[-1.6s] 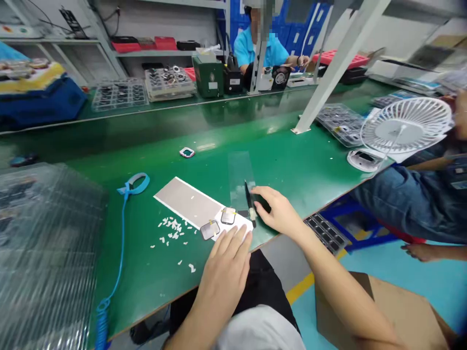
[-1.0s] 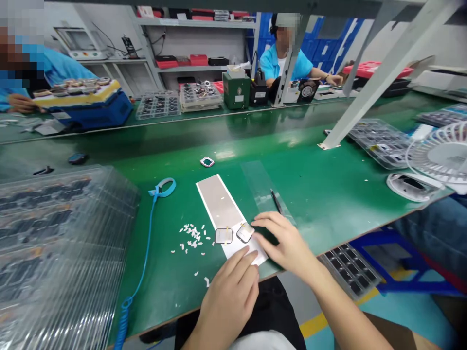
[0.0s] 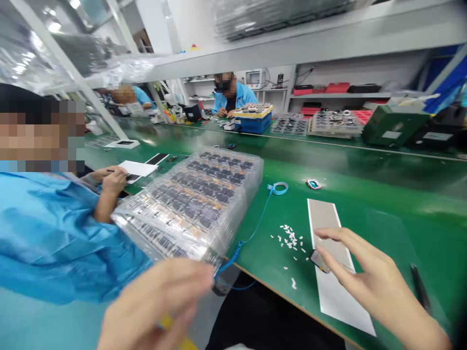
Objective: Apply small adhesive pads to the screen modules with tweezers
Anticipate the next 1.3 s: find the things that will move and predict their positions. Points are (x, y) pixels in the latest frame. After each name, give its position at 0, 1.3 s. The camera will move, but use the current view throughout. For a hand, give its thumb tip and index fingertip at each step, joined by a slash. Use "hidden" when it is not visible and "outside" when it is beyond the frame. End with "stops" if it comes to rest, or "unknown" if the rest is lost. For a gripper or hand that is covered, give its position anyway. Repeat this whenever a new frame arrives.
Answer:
crumpled clear plastic tape: (208, 255) (198, 262)
left hand: (192, 289)/(212, 276) (197, 276)/(180, 254)
right hand: (323, 249)/(317, 236) (192, 285)/(217, 268)

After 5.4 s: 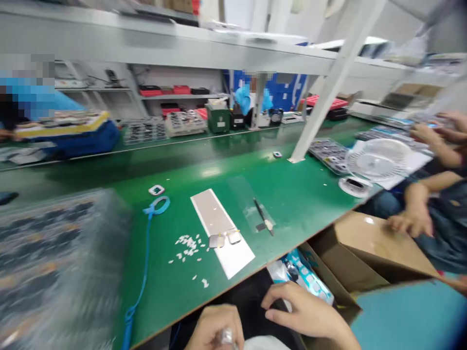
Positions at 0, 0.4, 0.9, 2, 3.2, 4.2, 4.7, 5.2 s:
crumpled clear plastic tape: (226, 337) (194, 307) (197, 278) (235, 286) hidden hidden hidden hidden
left hand: (212, 327)/(217, 347) (84, 308)/(137, 322) (163, 255)/(184, 262) (220, 285)/(226, 265) outside outside unknown
right hand: (266, 317)/(260, 313) (211, 318)/(218, 250) (210, 255)/(209, 253) (227, 295)/(230, 289) unknown

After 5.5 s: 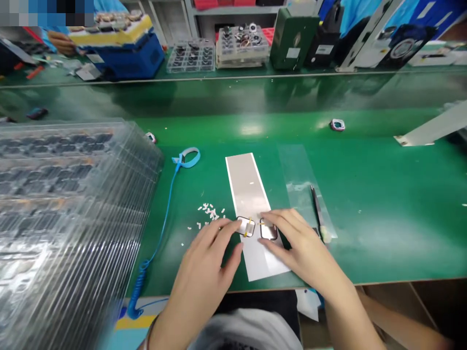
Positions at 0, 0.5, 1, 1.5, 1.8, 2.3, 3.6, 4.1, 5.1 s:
long white adhesive backing sheet: (253, 209) (253, 209) (253, 209) (253, 209) (239, 204) stops
small square screen module: (246, 227) (240, 232) (263, 252) (279, 267) (270, 269) (278, 255) (279, 255) (267, 248) (257, 238)
small square screen module: (269, 229) (271, 231) (249, 227) stops
black tweezers with taped grip: (319, 212) (319, 212) (321, 219) (345, 232) (336, 238) (330, 228) (329, 228) (370, 246) (352, 281)
clear film strip with black pads: (303, 193) (303, 193) (303, 193) (305, 205) (281, 204) (276, 202) stops
left hand: (237, 242)/(244, 225) (242, 232)/(243, 219) (265, 253)/(276, 254) (281, 272)/(292, 272) (268, 272)/(277, 271) (277, 257)/(286, 256) (277, 257)/(284, 258) (274, 250)/(279, 249) (258, 238)/(270, 208)
right hand: (262, 238)/(258, 217) (264, 241)/(259, 218) (332, 217)/(316, 212) (322, 225)/(322, 224) (310, 235)/(307, 231) (304, 232)/(306, 228) (303, 231)/(306, 229) (338, 240)/(346, 240) (294, 258)/(313, 266)

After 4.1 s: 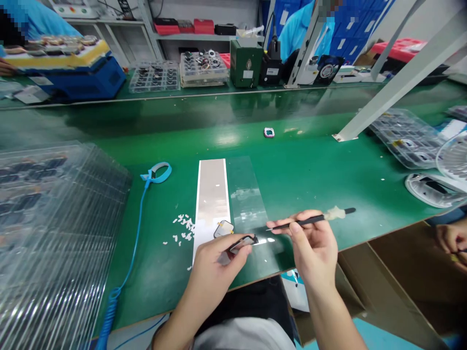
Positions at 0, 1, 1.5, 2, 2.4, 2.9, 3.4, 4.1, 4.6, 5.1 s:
small square screen module: (241, 244) (227, 237) (224, 233) (226, 231) (226, 231) (226, 231) (225, 236) (205, 140) stops
black tweezers with taped grip: (312, 220) (295, 248) (289, 240) (289, 239) (289, 238) (289, 243) (307, 228) (216, 129) (300, 215) (292, 222)
left hand: (247, 245)/(252, 243) (232, 236)/(239, 207) (233, 237)/(238, 207) (232, 236)/(238, 206) (231, 235)/(238, 207) (231, 237)/(237, 207) (233, 238)/(237, 206) (233, 240)/(225, 207) (249, 247)/(262, 235) (226, 230)/(222, 225)
right hand: (292, 222)/(297, 219) (259, 244)/(268, 243) (258, 238)/(266, 237) (258, 237)/(265, 235) (258, 237)/(265, 235) (255, 240)/(262, 239) (274, 225)/(270, 225) (208, 127)/(214, 130) (279, 219)/(277, 227) (268, 228)/(273, 225)

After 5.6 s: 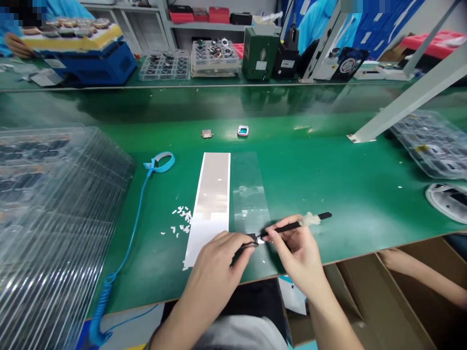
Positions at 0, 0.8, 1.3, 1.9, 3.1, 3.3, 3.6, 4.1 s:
small square screen module: (243, 248) (242, 241) (236, 238) (234, 232) (231, 234) (228, 233) (226, 168) (212, 127)
black tweezers with taped grip: (296, 225) (311, 224) (322, 261) (307, 263) (309, 263) (286, 226) (253, 158) (243, 144)
left hand: (250, 248)/(256, 249) (248, 240)/(255, 240) (246, 237)/(258, 227) (241, 236)/(249, 206) (240, 235)/(249, 208) (237, 235)/(246, 206) (213, 222)/(205, 187) (164, 267)/(170, 242)
right hand: (270, 231)/(276, 229) (287, 225)/(296, 225) (274, 245)/(292, 251) (266, 243)/(281, 249) (271, 243)/(285, 249) (267, 225)/(258, 220) (235, 167)/(240, 174) (248, 148)/(248, 150)

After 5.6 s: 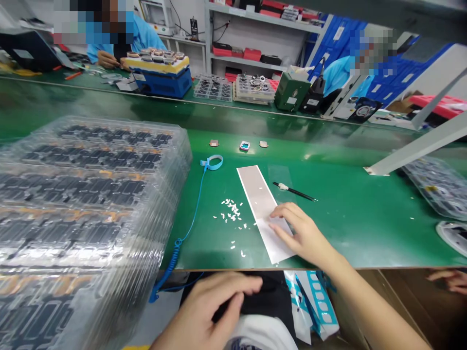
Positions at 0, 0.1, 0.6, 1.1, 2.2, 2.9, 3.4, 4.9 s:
long white adhesive backing sheet: (264, 209) (264, 209) (273, 201) (270, 206) (274, 197) stops
pile of small white paper scraps: (232, 211) (232, 211) (232, 211) (232, 211) (232, 211) (232, 211) (232, 211) (231, 239)
left hand: (243, 290)/(262, 283) (236, 258)/(256, 241) (222, 225)/(226, 213) (286, 246)/(287, 223) (300, 249)/(286, 225) (296, 241)/(285, 220) (250, 275)/(272, 284) (253, 260)/(274, 267)
right hand: (270, 229)/(269, 222) (268, 269)/(266, 232) (304, 222)/(299, 221) (276, 199)/(281, 204) (260, 183)/(269, 185) (245, 194)/(248, 201) (235, 206)/(244, 208) (260, 210)/(265, 216)

